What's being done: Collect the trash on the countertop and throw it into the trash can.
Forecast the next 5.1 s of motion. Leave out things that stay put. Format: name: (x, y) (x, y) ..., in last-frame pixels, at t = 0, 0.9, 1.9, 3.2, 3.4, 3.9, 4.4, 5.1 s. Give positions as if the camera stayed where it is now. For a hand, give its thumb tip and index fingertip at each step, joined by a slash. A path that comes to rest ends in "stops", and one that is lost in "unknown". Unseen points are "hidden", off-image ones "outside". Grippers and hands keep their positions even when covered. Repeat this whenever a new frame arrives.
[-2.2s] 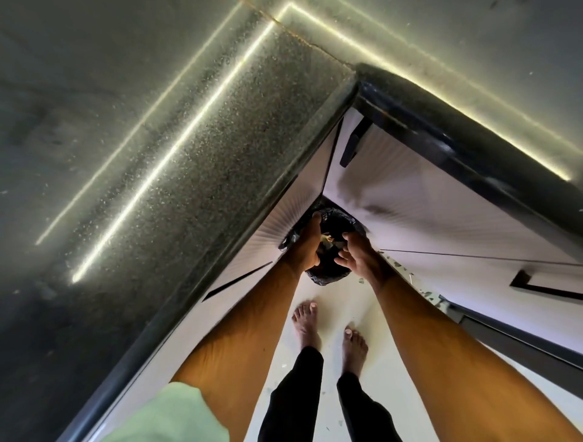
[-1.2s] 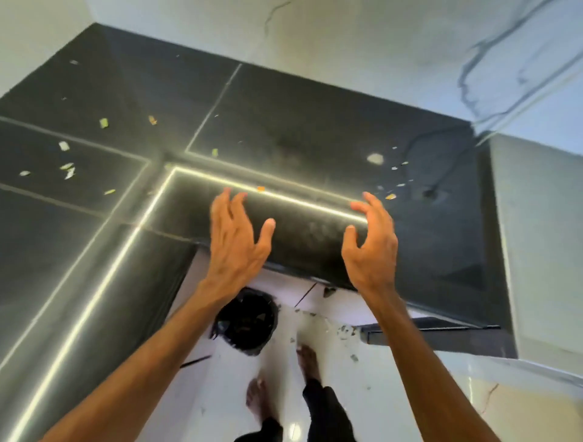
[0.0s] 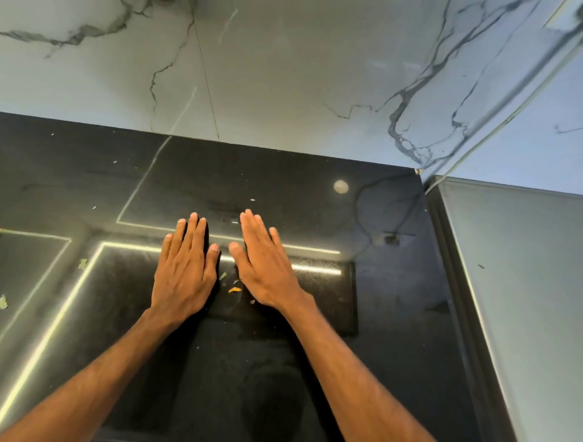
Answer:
vegetable scraps: (231, 283) (243, 293) (110, 277) (123, 273) (101, 266) (56, 249) (79, 252) (67, 262)
left hand: (213, 246)/(200, 220) (258, 229)/(240, 200) (51, 272)/(40, 259) outside outside outside outside outside
right hand: (234, 243)/(244, 214) (302, 195)/(324, 173) (200, 213)/(229, 191) (58, 145)/(72, 126) outside outside outside outside

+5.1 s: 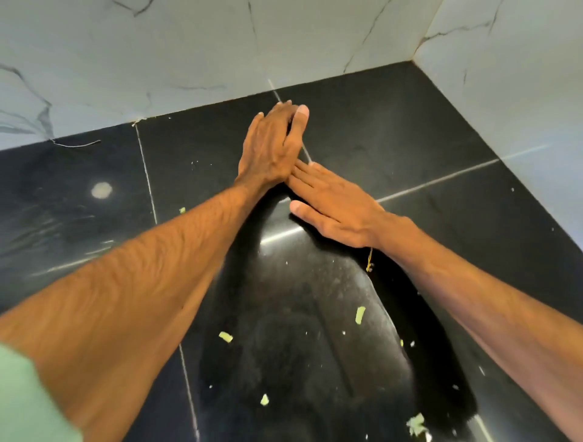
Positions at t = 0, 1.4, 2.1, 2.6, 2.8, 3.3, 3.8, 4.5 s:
vegetable scraps: (362, 314) (344, 423) (244, 352) (172, 366) (180, 361) (204, 374) outside hidden
left hand: (303, 111)/(299, 114) (308, 409)/(333, 349) (207, 372)/(212, 308) (17, 240)/outside (70, 213)/(48, 173) (192, 338)/(225, 289) (179, 402)/(212, 340) outside
right hand: (292, 202)/(281, 169) outside (276, 352)/(325, 309) (181, 333)/(201, 289) (191, 330)/(207, 293) (269, 392)/(275, 348) outside outside

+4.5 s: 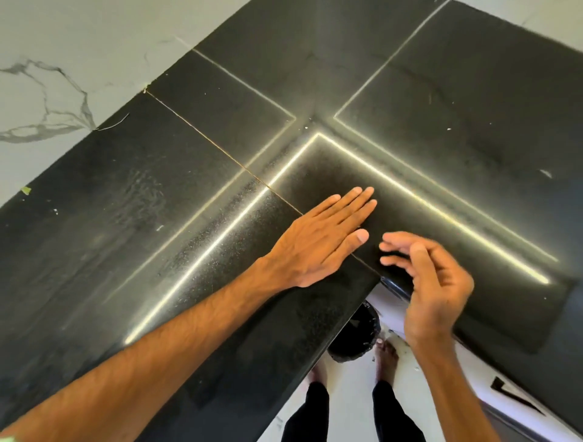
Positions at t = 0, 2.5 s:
left hand: (361, 232)/(369, 197) (344, 351)/(346, 335)
right hand: (418, 246)/(396, 239) (355, 360)/(354, 352)

